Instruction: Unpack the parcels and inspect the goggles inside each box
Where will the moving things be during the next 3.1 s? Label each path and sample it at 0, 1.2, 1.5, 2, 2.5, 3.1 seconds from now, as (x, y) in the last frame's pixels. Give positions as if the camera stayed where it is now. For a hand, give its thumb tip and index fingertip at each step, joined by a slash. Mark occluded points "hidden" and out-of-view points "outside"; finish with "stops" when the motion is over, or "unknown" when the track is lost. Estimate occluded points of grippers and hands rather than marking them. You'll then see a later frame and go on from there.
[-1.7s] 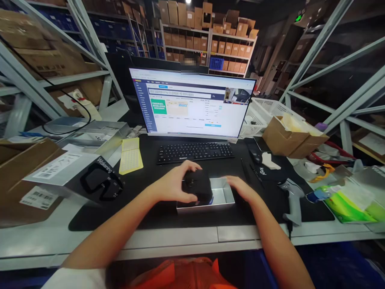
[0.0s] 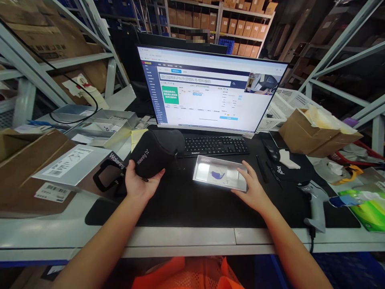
black zippered goggle case: (156, 150) (219, 203) (213, 200) (207, 202) (208, 203) (215, 210)
silver inner box tray: (220, 173) (215, 163) stops
left hand: (130, 159)/(142, 153) (201, 217)/(204, 187) (193, 207)/(202, 180) (203, 196)/(194, 205) (205, 201)/(196, 204) (192, 204)/(181, 213)
right hand: (234, 188)/(236, 169) (245, 198)/(240, 195) (217, 208)/(216, 185) (203, 214)/(207, 185) (210, 200)/(212, 200) (244, 195)/(244, 207)

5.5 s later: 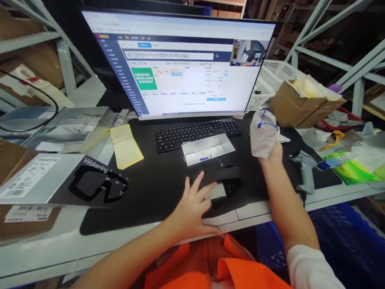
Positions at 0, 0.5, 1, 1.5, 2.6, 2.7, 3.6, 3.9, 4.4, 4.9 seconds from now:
black zippered goggle case: (221, 193) (211, 136) (215, 142) (217, 145) (196, 147) stops
grey drawstring pouch: (263, 134) (263, 134) (260, 139) (252, 142) (223, 176) (223, 177) (224, 184) (221, 187) (242, 165) (249, 154)
left hand: (220, 227)/(206, 213) (198, 155)/(195, 148) (206, 151)/(201, 138) (206, 162)/(208, 145) (219, 169)/(215, 167) (221, 176)/(221, 169) (214, 173)/(203, 178) (222, 184)/(219, 181) (227, 178)/(228, 154) (218, 156)/(219, 148)
right hand: (269, 129)/(264, 128) (270, 131)/(268, 131) (267, 130)/(263, 134) (260, 132)/(256, 136) (224, 178)/(228, 166) (224, 178)/(228, 167) (231, 176)/(236, 180) (226, 172)/(228, 173) (257, 148)/(246, 152) (270, 136)/(262, 137)

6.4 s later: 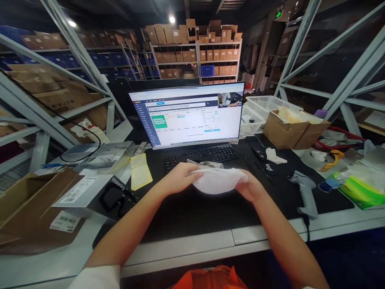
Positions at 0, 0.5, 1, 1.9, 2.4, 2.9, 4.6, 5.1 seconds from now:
white protective lens sleeve: (218, 180) (215, 174) (191, 156) (195, 158) stops
clear goggles with grey arms: hidden hidden (226, 163) (215, 173) (215, 180) (219, 183) (162, 161) (170, 166)
light grey cleaning cloth: (275, 157) (275, 157) (275, 157) (275, 157) (275, 157) (275, 157) (269, 143) (186, 172)
left hand: (202, 173)/(197, 179) (189, 165)/(191, 167) (174, 167)/(180, 169) (197, 176)/(197, 184) (199, 180)/(202, 190) (205, 196)/(207, 205) (159, 159)/(160, 146) (176, 168)/(176, 151)
right hand: (236, 174)/(230, 172) (236, 168)/(232, 165) (249, 166)/(244, 166) (238, 168)/(233, 171) (234, 173)/(231, 175) (232, 172)/(228, 172) (265, 121)/(266, 133) (182, 174)/(179, 175)

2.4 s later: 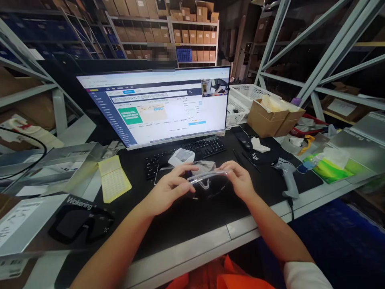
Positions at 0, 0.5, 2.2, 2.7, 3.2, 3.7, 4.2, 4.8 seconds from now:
clear goggles with grey arms: (208, 182) (212, 184) (139, 170) (151, 174) (166, 180) (168, 180) (136, 168) (165, 168)
light grey cleaning cloth: (259, 145) (259, 145) (256, 134) (167, 178) (189, 178) (195, 176) (184, 157) (185, 164)
left hand: (190, 185)/(194, 195) (199, 205)/(202, 212) (135, 167)/(134, 150) (160, 176)/(158, 156) (163, 177)/(162, 165) (159, 177)/(159, 167) (134, 164)/(124, 158) (159, 172)/(158, 166)
right hand: (228, 171)/(224, 174) (224, 169)/(220, 169) (255, 111)/(256, 125) (169, 185)/(165, 186) (179, 178)/(186, 193) (184, 169)/(190, 182) (189, 152)/(180, 149) (169, 174)/(174, 181)

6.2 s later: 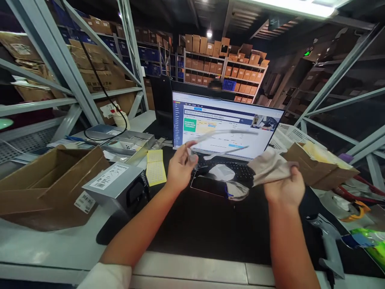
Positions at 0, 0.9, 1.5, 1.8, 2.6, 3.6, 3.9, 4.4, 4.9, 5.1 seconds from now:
clear goggles with grey arms: (203, 157) (228, 197) (218, 198) (208, 183) (217, 198) (214, 194) (224, 203) (226, 206) (205, 178) (209, 190)
light grey cleaning cloth: (271, 167) (225, 212) (233, 218) (221, 184) (227, 179) (244, 185) (228, 207) (241, 216) (227, 188) (220, 179)
left hand: (198, 157)/(197, 144) (223, 203)/(233, 186) (221, 204)/(226, 186) (211, 178)/(208, 160) (224, 197)/(219, 185) (221, 193)/(220, 173) (228, 206)/(236, 187) (229, 208)/(237, 189) (204, 179)/(206, 163) (213, 187)/(210, 170)
right hand: (290, 166)/(284, 162) (226, 196)/(224, 201) (229, 196)/(227, 203) (238, 171)/(221, 172) (230, 175)/(225, 177) (257, 173)/(254, 181) (238, 201)/(242, 206) (237, 205)/(246, 210) (243, 180)/(228, 179) (224, 183)/(217, 191)

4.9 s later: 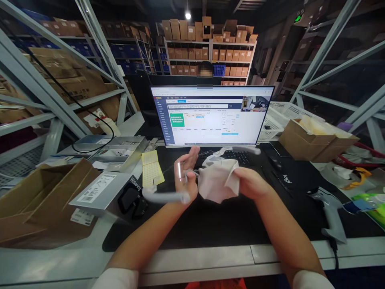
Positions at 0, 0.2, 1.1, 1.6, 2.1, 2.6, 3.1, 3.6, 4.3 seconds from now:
clear goggles with grey arms: (192, 173) (199, 185) (217, 168) (208, 180) (206, 174) (187, 159) (212, 172) (214, 170) (214, 166)
light grey cleaning cloth: (218, 180) (210, 172) (250, 167) (265, 161) (268, 161) (246, 167) (220, 174) (221, 174) (227, 171)
left hand: (191, 175)/(192, 158) (203, 181)/(198, 164) (198, 170)/(199, 152) (200, 175)/(207, 161) (202, 172)/(210, 162) (184, 161)/(179, 149) (206, 174)/(211, 165) (205, 173)/(213, 163) (205, 168)/(208, 158)
right hand: (233, 169)/(219, 169) (213, 175)/(209, 184) (250, 160)/(247, 163) (265, 158)/(265, 165) (269, 158)/(268, 161) unknown

